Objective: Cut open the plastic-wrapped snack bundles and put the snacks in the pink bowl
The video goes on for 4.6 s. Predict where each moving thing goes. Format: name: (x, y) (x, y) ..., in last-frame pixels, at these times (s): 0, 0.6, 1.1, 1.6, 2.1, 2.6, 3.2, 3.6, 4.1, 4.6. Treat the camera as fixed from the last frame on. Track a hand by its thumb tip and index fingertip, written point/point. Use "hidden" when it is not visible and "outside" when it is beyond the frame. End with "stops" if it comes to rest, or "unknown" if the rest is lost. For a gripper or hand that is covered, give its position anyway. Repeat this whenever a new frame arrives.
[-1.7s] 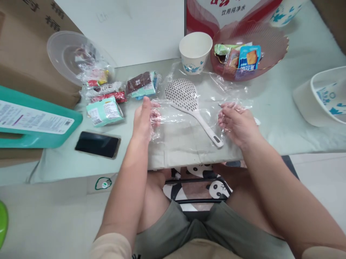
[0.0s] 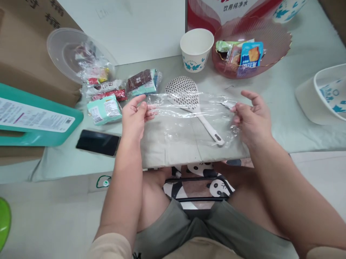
clear plastic wrap sheet: (192, 115) (198, 114) (201, 119) (209, 132) (200, 138) (200, 137) (205, 126) (202, 142) (201, 130) (187, 147)
left hand: (146, 100)/(145, 97) (155, 104)/(149, 98) (168, 110)/(164, 97) (166, 141)/(163, 126) (156, 135)/(150, 136) (162, 112)/(153, 116) (166, 129)/(165, 124) (164, 124)/(162, 131) (166, 130)/(164, 125) (163, 128)/(154, 118)
right hand: (231, 103)/(241, 95) (239, 103)/(243, 101) (236, 121)/(236, 118) (246, 138)/(244, 134) (242, 140)/(247, 142) (232, 148)/(233, 140) (241, 136)/(236, 124) (253, 130)/(242, 147) (234, 137)/(237, 133) (238, 176)/(224, 174)

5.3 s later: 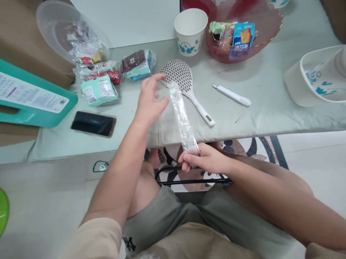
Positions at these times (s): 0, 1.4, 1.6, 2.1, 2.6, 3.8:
clear plastic wrap sheet: (183, 121) (198, 131) (197, 141) (208, 124) (203, 128) (198, 40)
left hand: (169, 102)/(169, 80) (198, 104)/(210, 105) (202, 114)/(205, 114) (210, 133)/(215, 106) (204, 131)/(208, 128) (168, 84)/(169, 88)
right hand: (178, 160)/(180, 165) (205, 139)/(199, 157) (197, 152)/(198, 159) (205, 140)/(205, 144) (203, 145)/(195, 140) (199, 44)/(199, 37)

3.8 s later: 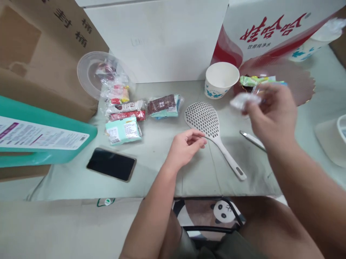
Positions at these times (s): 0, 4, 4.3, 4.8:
clear plastic wrap sheet: (244, 101) (334, 32) stops
left hand: (208, 139)/(205, 139) (247, 145)/(241, 151) (211, 135)/(207, 138) (160, 126)/(163, 128)

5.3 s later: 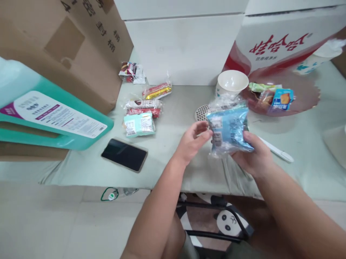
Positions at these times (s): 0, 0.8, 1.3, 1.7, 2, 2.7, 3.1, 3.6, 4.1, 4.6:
wrapped bundle of blue and brown snack packets: (228, 129) (240, 134) (235, 144) (237, 137) (242, 136) (230, 134) (231, 136) (238, 141) (242, 153) (243, 149)
white utility knife: (277, 150) (265, 140) (271, 143) (264, 147) (272, 145) (260, 153) (256, 155) (264, 150) (260, 153) (269, 152)
left hand: (212, 129)/(208, 126) (234, 127)/(228, 125) (225, 124)/(236, 128) (238, 127)/(225, 116) (240, 129)/(224, 116) (239, 131)/(214, 112) (240, 136)/(221, 121) (247, 142)/(233, 132) (258, 155)/(245, 147) (251, 167)/(243, 140)
right hand: (234, 128)/(223, 125) (264, 143)/(262, 137) (252, 148)/(250, 143) (239, 156)/(245, 139) (252, 146)/(249, 139) (241, 158)/(243, 141) (239, 154)/(236, 148) (247, 151)/(247, 152) (244, 155)/(244, 156) (247, 152)/(249, 153)

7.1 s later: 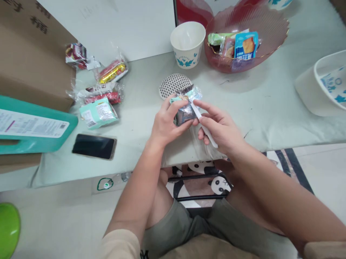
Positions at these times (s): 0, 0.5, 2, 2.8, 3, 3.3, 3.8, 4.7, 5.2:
wrapped bundle of blue and brown snack packets: (185, 106) (184, 106) (172, 101) (166, 98) (147, 94) (167, 99) (182, 114) (183, 129) (184, 126)
white utility knife: (204, 124) (205, 125) (191, 123) (188, 124) (187, 129) (184, 135) (204, 141) stops
left hand: (193, 122)/(187, 104) (192, 119)/(185, 105) (170, 94)/(161, 96) (153, 89)/(160, 93) (142, 89)/(134, 89) (162, 97)/(154, 92) (184, 107)/(177, 97) (190, 127)/(189, 120) (188, 123)/(186, 111)
right hand: (194, 119)/(190, 101) (198, 118)/(191, 102) (193, 129)/(182, 113) (191, 132)/(178, 116) (190, 135)/(183, 126) (190, 134)/(190, 132) (194, 131)/(191, 135) (197, 121)/(195, 119) (226, 95)/(224, 101)

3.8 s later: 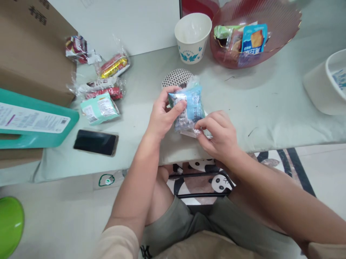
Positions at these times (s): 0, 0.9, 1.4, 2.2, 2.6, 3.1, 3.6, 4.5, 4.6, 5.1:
wrapped bundle of blue and brown snack packets: (187, 109) (187, 125) (188, 123) (194, 109) (190, 110) (176, 104) (176, 102) (200, 110) stops
left hand: (189, 102)/(181, 92) (196, 123)/(194, 116) (193, 119)/(190, 107) (204, 104)/(188, 86) (195, 100)/(182, 86) (159, 88)/(179, 88) (164, 89)/(172, 92) unknown
right hand: (199, 127)/(195, 132) (202, 117)/(200, 115) (233, 90)/(230, 97) (196, 119)/(207, 120) (210, 104)/(213, 115) (218, 96)/(221, 98) (226, 106)/(222, 105) (192, 124)/(201, 99) (192, 122)/(202, 98) (189, 126)/(201, 101)

